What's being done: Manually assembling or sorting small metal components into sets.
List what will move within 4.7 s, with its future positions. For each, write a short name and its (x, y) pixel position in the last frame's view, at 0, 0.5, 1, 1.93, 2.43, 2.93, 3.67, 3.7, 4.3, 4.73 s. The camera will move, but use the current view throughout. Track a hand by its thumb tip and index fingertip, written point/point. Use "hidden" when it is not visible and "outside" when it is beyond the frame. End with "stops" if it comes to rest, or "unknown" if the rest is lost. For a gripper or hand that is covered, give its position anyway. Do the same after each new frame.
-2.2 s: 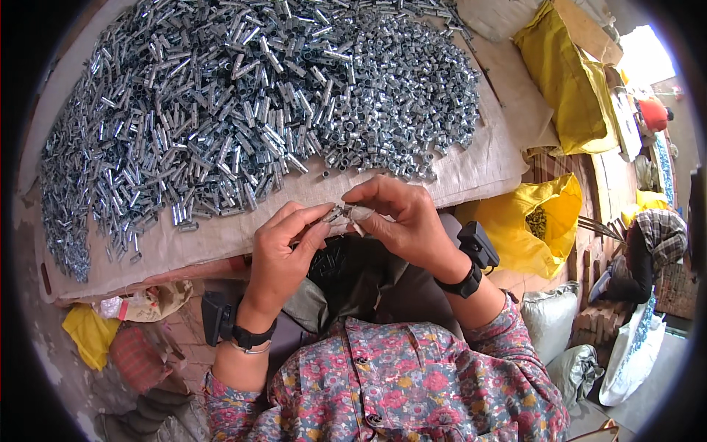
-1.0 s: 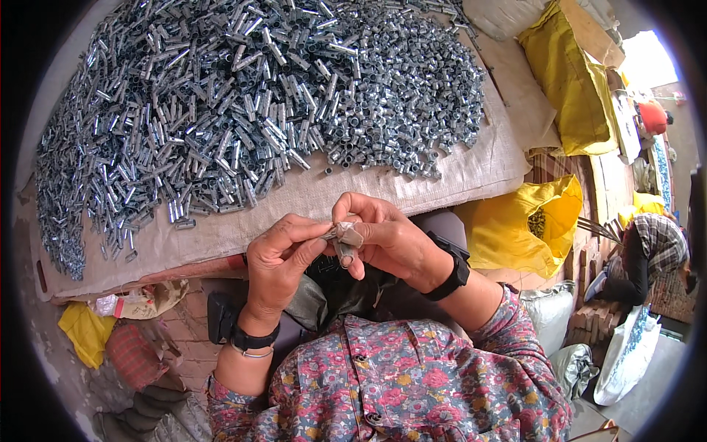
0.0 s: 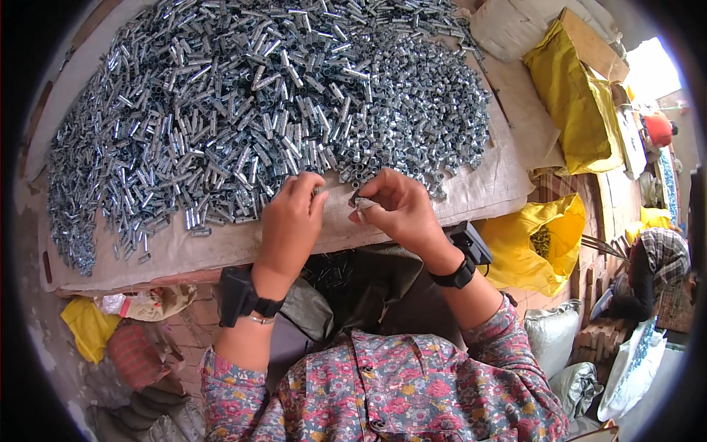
slotted metal tube: (316, 190) (321, 233) (335, 250) (341, 272) hidden hidden hidden hidden hidden hidden
small metal collar: (353, 201) (347, 226) (345, 244) hidden hidden hidden hidden hidden hidden hidden
slotted metal tube: hidden hidden hidden hidden hidden (312, 205) (329, 243) (329, 243) (331, 241) (326, 246)
left hand: (322, 195)/(320, 178) (322, 245)/(320, 209) (330, 261)/(331, 245) (333, 275)/(337, 275) (309, 200)/(303, 186) (308, 214)/(307, 196) (317, 238)/(322, 234) (317, 239)/(323, 235) (314, 235)/(325, 239) (315, 240)/(322, 242)
right hand: (362, 208)/(361, 198) (360, 233)/(344, 218) (354, 246)/(345, 235) (362, 246)/(361, 238) (381, 198)/(377, 191) (378, 210)/(373, 191) (347, 247)/(336, 236) (346, 247)/(336, 236) (348, 244)/(338, 234) (349, 254)/(342, 241)

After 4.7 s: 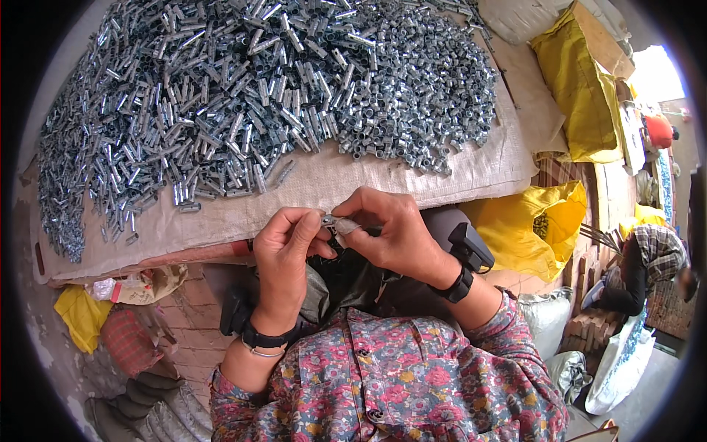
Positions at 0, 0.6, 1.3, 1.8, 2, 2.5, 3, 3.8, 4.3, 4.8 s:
slotted metal tube: (326, 221) (332, 246) hidden hidden hidden hidden hidden hidden hidden hidden
slotted metal tube: hidden hidden (294, 163) (301, 191) (299, 219) (317, 269) (324, 290) (334, 283) hidden hidden
small metal collar: hidden hidden hidden hidden hidden (331, 272) (335, 288) hidden hidden hidden
left hand: (314, 214)/(321, 216) (320, 236)/(326, 238) (303, 181)/(296, 172) (303, 203)/(303, 179) (297, 223)/(298, 200) (298, 265)/(295, 254) (308, 288)/(311, 275) (319, 274)/(326, 272) (326, 230)/(320, 222) (271, 176)/(263, 163)
right hand: (349, 230)/(342, 215) (346, 244)/(338, 235) (366, 154)/(369, 148) (361, 157)/(363, 148) (362, 149)/(365, 142) (343, 278)/(333, 262) (348, 298)/(340, 282) (345, 286)/(342, 280) (364, 165)/(362, 150) (362, 166)/(351, 153)

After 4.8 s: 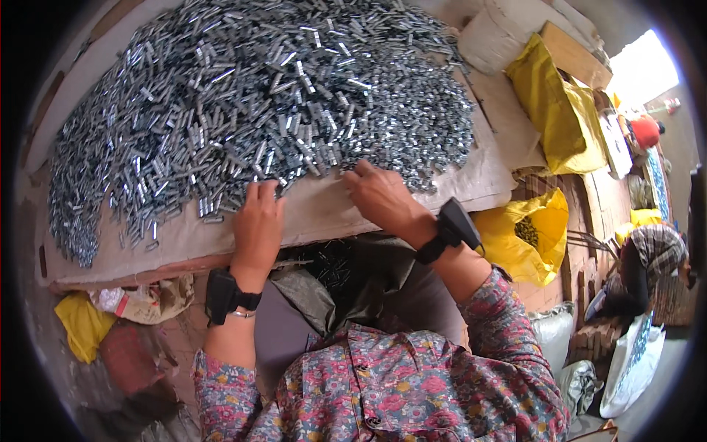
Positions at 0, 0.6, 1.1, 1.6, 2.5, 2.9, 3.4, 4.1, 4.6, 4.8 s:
slotted metal tube: hidden hidden (286, 204) (310, 237) (325, 271) hidden hidden hidden hidden hidden
small metal collar: hidden (342, 209) (334, 215) (326, 246) (333, 271) hidden hidden hidden hidden hidden
small metal collar: hidden hidden hidden hidden hidden hidden hidden (336, 232) (333, 243) (334, 247)
left hand: (281, 200)/(275, 188) (274, 207)/(270, 195) (284, 215)/(281, 207) (305, 234)/(300, 222) (313, 260)/(318, 259) (324, 257)/(320, 254) (259, 223)/(254, 219) (322, 249)/(324, 231) (314, 247)/(319, 240) (314, 250)/(320, 245)
right hand: (359, 191)/(349, 180) (351, 214)/(340, 204) (345, 222)/(336, 212) (337, 253)/(333, 238) (341, 275)/(338, 261) (360, 183)/(358, 178) (364, 189)/(356, 179) (352, 244)/(342, 228) (341, 248)/(333, 238) (338, 249)/(335, 243)

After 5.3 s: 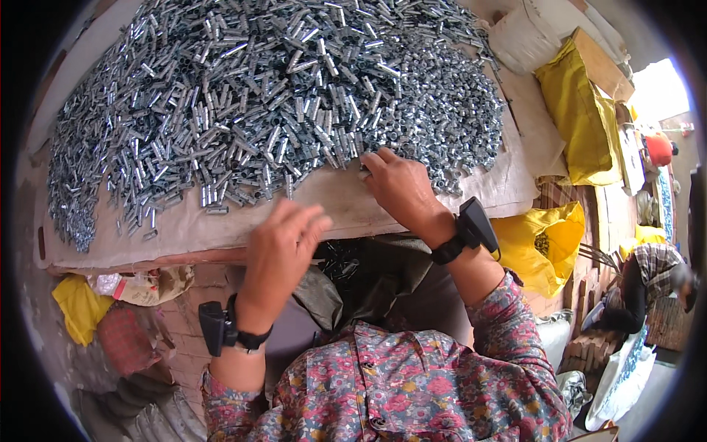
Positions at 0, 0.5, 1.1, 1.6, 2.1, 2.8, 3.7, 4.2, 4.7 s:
slotted metal tube: hidden (300, 196) (338, 236) (341, 246) (346, 270) hidden hidden hidden hidden
slotted metal tube: hidden hidden hidden hidden hidden hidden (332, 222) (345, 238) (343, 247)
left hand: (325, 225)/(316, 210) (308, 204)/(303, 184) (320, 232)/(323, 225) (328, 244)/(331, 238) (335, 260)/(340, 262) (308, 190)/(301, 185) (317, 223)/(326, 215) (329, 239)/(335, 233) (330, 249)/(337, 242)
right hand: (372, 177)/(374, 168) (381, 185)/(372, 175) (362, 248)/(355, 227) (362, 257)/(358, 240) (354, 283)/(355, 267) (386, 177)/(385, 173) (380, 202)/(379, 191) (366, 243)/(359, 226) (361, 250)/(358, 243)

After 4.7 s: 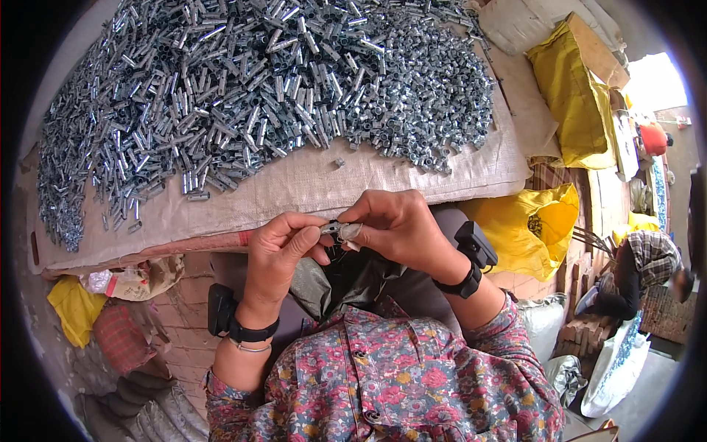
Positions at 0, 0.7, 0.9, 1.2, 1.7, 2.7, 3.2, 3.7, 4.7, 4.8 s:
slotted metal tube: (328, 228) (330, 226) (331, 229) (330, 228) (326, 233) (338, 251) hidden hidden hidden hidden
slotted metal tube: hidden hidden hidden hidden hidden hidden hidden (314, 184) (335, 245) (335, 242)
small metal collar: (338, 164) (338, 164) (338, 164) (338, 164) (338, 164) (349, 161) (355, 160) (339, 185) hidden hidden
left hand: (315, 230)/(323, 223) (316, 228)/(324, 220) (319, 233)/(324, 224) (318, 233)/(323, 224) (309, 231)/(320, 224) (330, 247)/(329, 236) (304, 150)/(297, 142) (300, 194)/(309, 179) (322, 237)/(330, 233) (323, 234)/(330, 231)
right hand: (348, 231)/(345, 224) (357, 229)/(349, 217) (353, 238)/(345, 220) (357, 235)/(348, 218) (352, 238)/(337, 226) (360, 166)/(362, 155) (366, 168)/(356, 151) (348, 189)/(341, 178) (351, 246)/(344, 235) (350, 242)/(343, 234)

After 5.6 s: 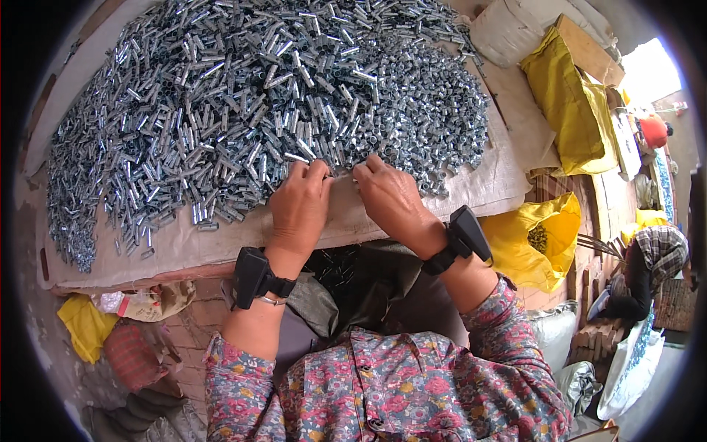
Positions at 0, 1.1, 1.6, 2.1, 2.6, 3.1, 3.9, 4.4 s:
slotted metal tube: hidden (325, 221) (332, 242) (335, 240) (335, 243) (338, 242) (337, 247) (335, 255)
small metal collar: hidden (343, 226) (342, 242) (345, 239) (345, 241) (352, 237) (345, 247) (343, 256)
left hand: (330, 180)/(322, 175) (321, 219)/(321, 212) (316, 242)/(325, 236) (322, 243)/(326, 236) (322, 245)/(322, 235) (333, 252)/(333, 234) (324, 250)/(325, 239) (322, 252)/(326, 247)
right hand: (369, 187)/(364, 178) (354, 234)/(344, 217) (352, 244)/(342, 235) (351, 248)/(347, 232) (352, 250)/(347, 233) (362, 244)/(354, 232) (354, 254)/(350, 240) (355, 261)/(346, 247)

